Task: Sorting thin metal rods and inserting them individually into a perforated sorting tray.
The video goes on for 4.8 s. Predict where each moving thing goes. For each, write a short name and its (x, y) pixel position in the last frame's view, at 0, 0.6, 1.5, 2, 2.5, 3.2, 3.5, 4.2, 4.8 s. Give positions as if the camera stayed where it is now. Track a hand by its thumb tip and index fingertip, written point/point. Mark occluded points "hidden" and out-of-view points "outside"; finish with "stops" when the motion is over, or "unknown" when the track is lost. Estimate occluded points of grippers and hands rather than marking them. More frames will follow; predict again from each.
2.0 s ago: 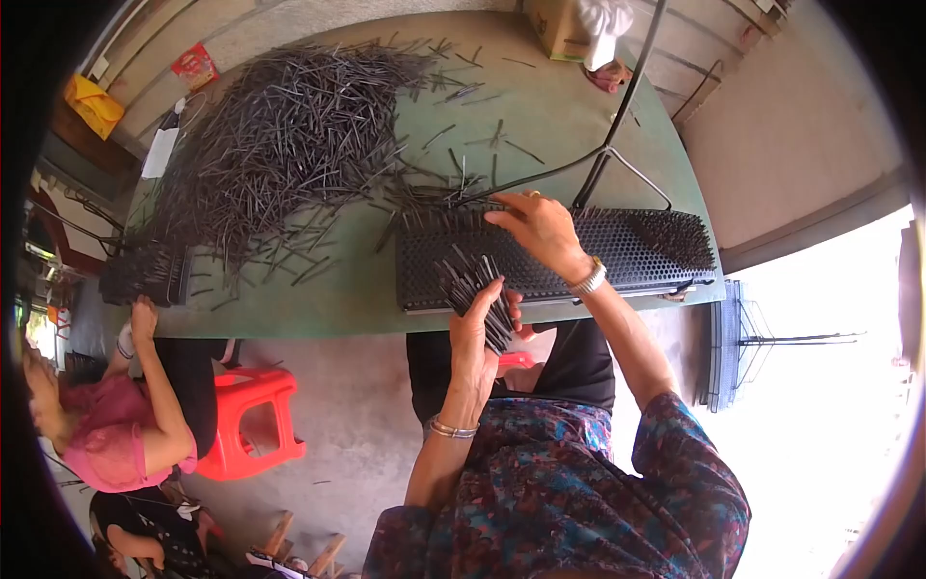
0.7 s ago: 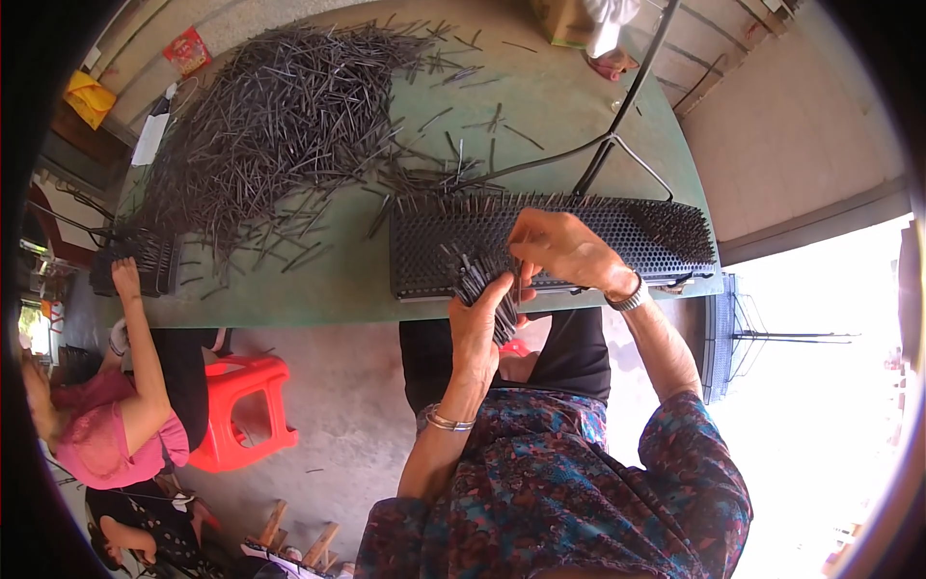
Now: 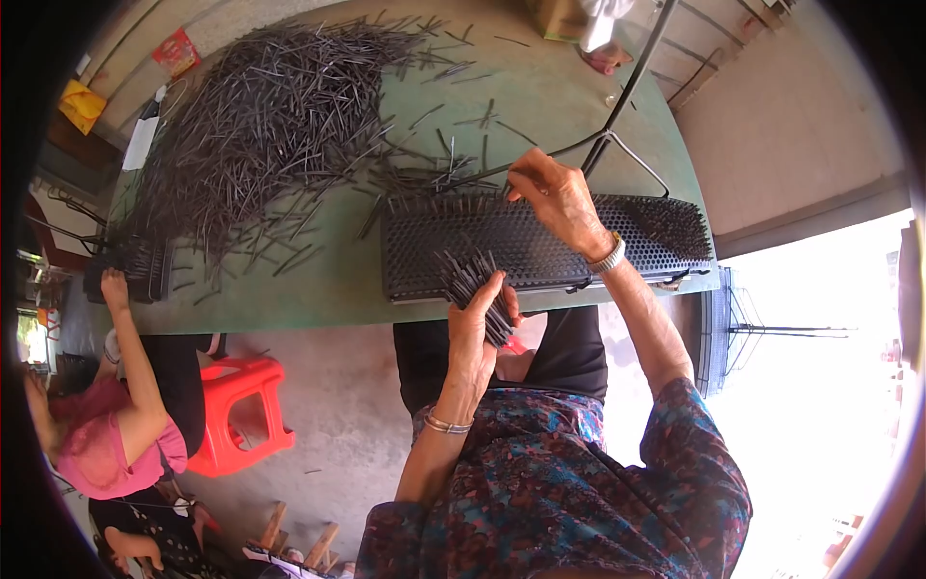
bundle of thin dark metal rods: (479, 292) (481, 291) (484, 294) (491, 292) (491, 293) (489, 295) (487, 295) (488, 296) (499, 296)
thin dark metal rod: (506, 193) (485, 194) hidden hidden hidden hidden hidden hidden hidden
thin dark metal rod: hidden hidden hidden (522, 273) (522, 192) (524, 191) (518, 193) (508, 197) hidden
left hand: (500, 274)/(503, 279) (499, 275)/(507, 281) (505, 275)/(511, 278) (515, 276)/(521, 277) (514, 276)/(518, 273) (508, 277)/(515, 279) (507, 277)/(513, 278) (505, 278)/(511, 279) (523, 282)/(525, 279)
right hand: (517, 176)/(521, 175) (495, 193)/(497, 187) (504, 259)/(502, 255) (522, 246)/(520, 252) (539, 176)/(540, 178) (541, 179)/(543, 177) (529, 183)/(529, 180) (518, 200)/(524, 193) (532, 248)/(528, 252)

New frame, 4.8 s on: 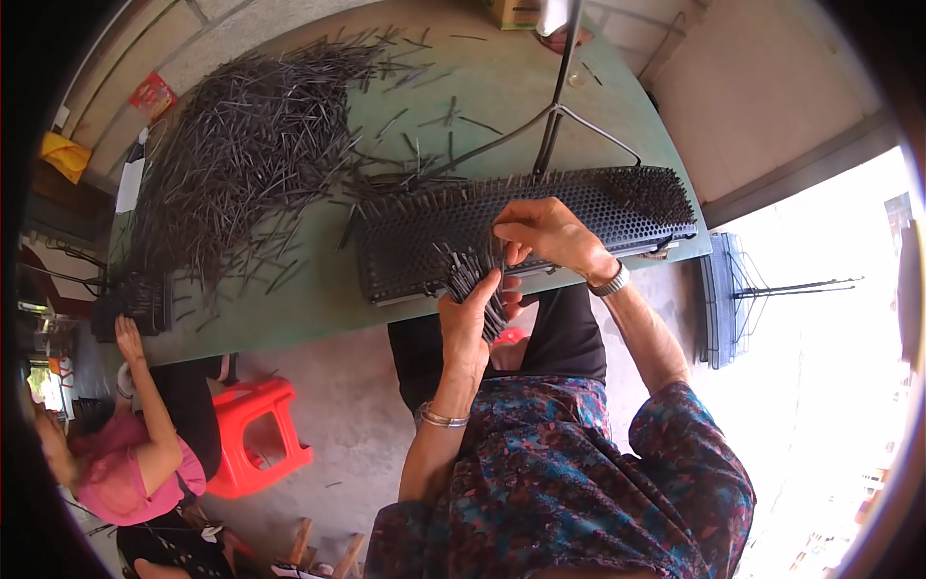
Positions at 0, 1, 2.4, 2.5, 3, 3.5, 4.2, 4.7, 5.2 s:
bundle of thin dark metal rods: (475, 285) (496, 288) (491, 283) (500, 284) (505, 289) (504, 288) (505, 285) (500, 284) (497, 283)
thin dark metal rod: (501, 253) (504, 181) (527, 187) (521, 179) (513, 173) (510, 175) (511, 177) hidden hidden
left hand: (496, 268)/(500, 265) (504, 266)/(511, 258) (505, 262)/(512, 259) (509, 264)/(518, 259) (515, 268)/(525, 263) (514, 268)/(525, 265) (516, 266)/(524, 263) (513, 262)/(521, 257) (511, 259)/(520, 258)
right hand: (500, 233)/(498, 238) (512, 165)/(513, 161) (537, 176)/(534, 175) (537, 161)/(534, 159) (528, 153)/(526, 153) (522, 156)/(520, 156) (521, 170)/(520, 161) (518, 184)/(518, 175) (516, 175)/(515, 166)

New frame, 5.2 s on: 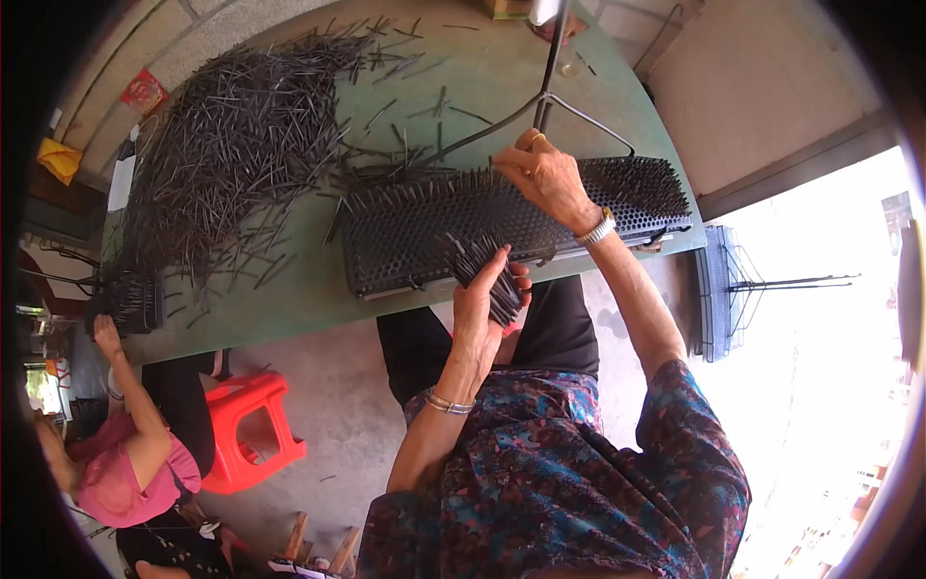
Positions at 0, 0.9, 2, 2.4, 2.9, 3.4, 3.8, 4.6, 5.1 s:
bundle of thin dark metal rods: (485, 276) (485, 273) (501, 278) (505, 280) (503, 282) (498, 279) (500, 277) (503, 267) (502, 266)
left hand: (498, 252)/(508, 251) (497, 250)/(505, 248) (511, 254)/(523, 252) (513, 262)/(525, 260) (515, 264)/(525, 261) (507, 255)/(519, 259) (517, 251)/(527, 253) (525, 249)/(532, 257) (525, 251)/(531, 259)
right hand: (504, 166)/(503, 157) (507, 216)/(508, 200) (544, 159)/(543, 157) (541, 157)/(540, 155) (537, 159)/(532, 155) (517, 168)/(518, 159) (513, 237)/(513, 235) (528, 233)/(520, 228) (527, 235)/(523, 235)

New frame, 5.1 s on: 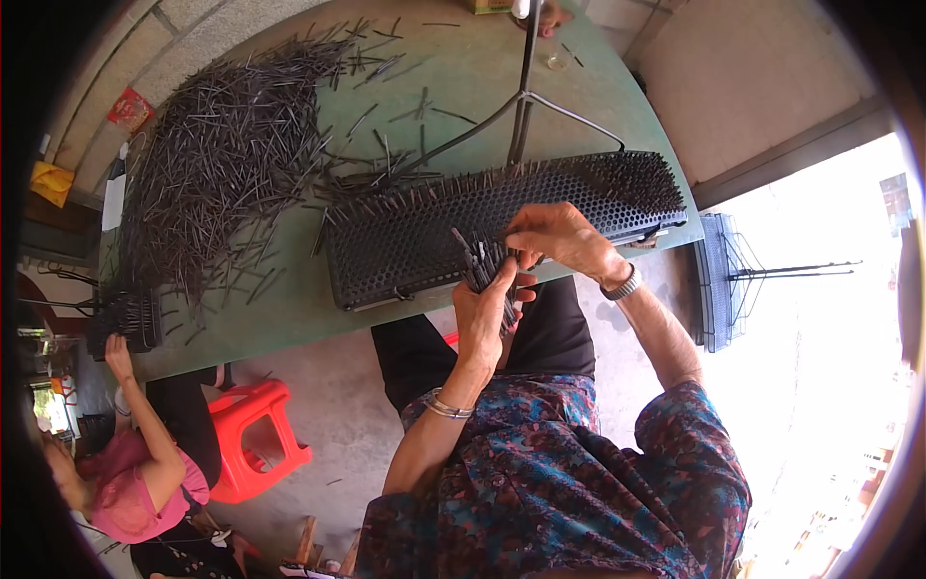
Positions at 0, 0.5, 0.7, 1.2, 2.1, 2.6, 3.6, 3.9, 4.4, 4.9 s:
bundle of thin dark metal rods: (489, 272) (488, 278) (507, 286) (506, 287) (507, 284) (506, 287) (504, 282) (505, 282) (509, 277) (514, 284)
thin dark metal rod: (509, 253) (535, 186) (530, 163) (524, 162) (514, 156) (511, 172) hidden hidden hidden hidden
right hand: (513, 240)/(510, 239) (543, 175)/(538, 172) (543, 152)/(540, 148) (537, 149)/(536, 147) (525, 151)/(525, 146) (522, 172)/(521, 162) (524, 161)/(521, 151) (528, 173)/(525, 160) (522, 241)/(517, 236) (565, 149)/(562, 145)

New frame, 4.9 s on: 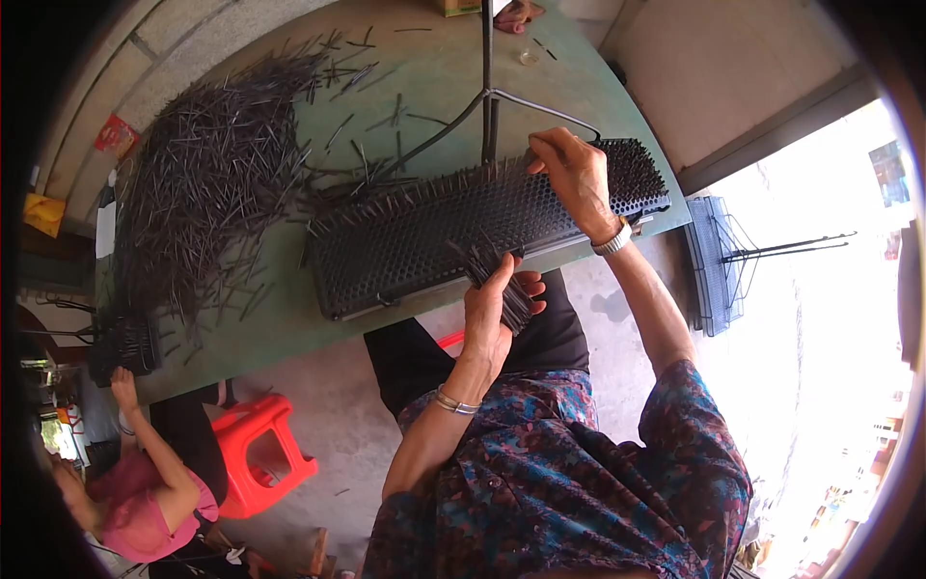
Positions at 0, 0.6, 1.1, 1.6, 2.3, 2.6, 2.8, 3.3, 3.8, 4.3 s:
bundle of thin dark metal rods: (498, 282) (497, 289) (497, 281) (498, 280) (510, 271) (514, 273) (519, 274) (512, 274) stops
thin dark metal rod: hidden hidden hidden hidden hidden hidden (516, 227) (549, 150) (513, 156) hidden
left hand: (508, 256)/(517, 262) (503, 260)/(513, 264) (505, 252)/(517, 255) (511, 252)/(520, 257) (530, 253)/(542, 259) (540, 258)/(541, 263) (546, 265)/(546, 268) (533, 250)/(542, 254) (527, 249)/(529, 255) (523, 246)/(528, 248)
right hand: (538, 143)/(535, 140) (512, 152)/(509, 146) (513, 164)/(516, 145) (545, 156)/(548, 149) (526, 150)/(527, 145) (522, 151)/(527, 140) (513, 198)/(511, 193) (561, 137)/(558, 130) (523, 154)/(521, 147) (541, 205)/(539, 208)

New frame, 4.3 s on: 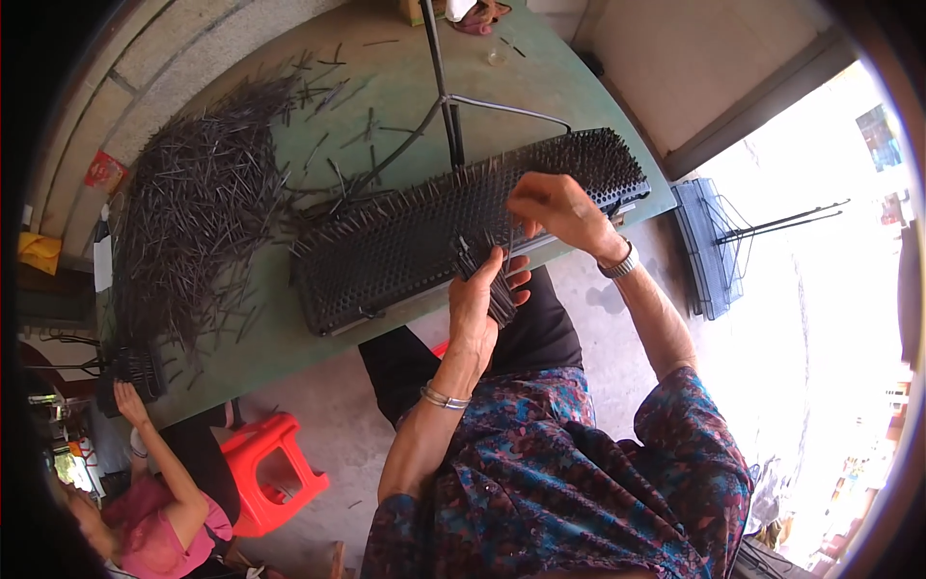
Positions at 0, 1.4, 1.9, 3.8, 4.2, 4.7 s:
thin dark metal rod: hidden hidden hidden (521, 249) (547, 152) (539, 152)
right hand: (514, 204)/(512, 208) (536, 135)/(539, 131) (511, 151)/(516, 148) (527, 216)/(522, 217) (554, 141)/(556, 135) (547, 135)/(550, 137)

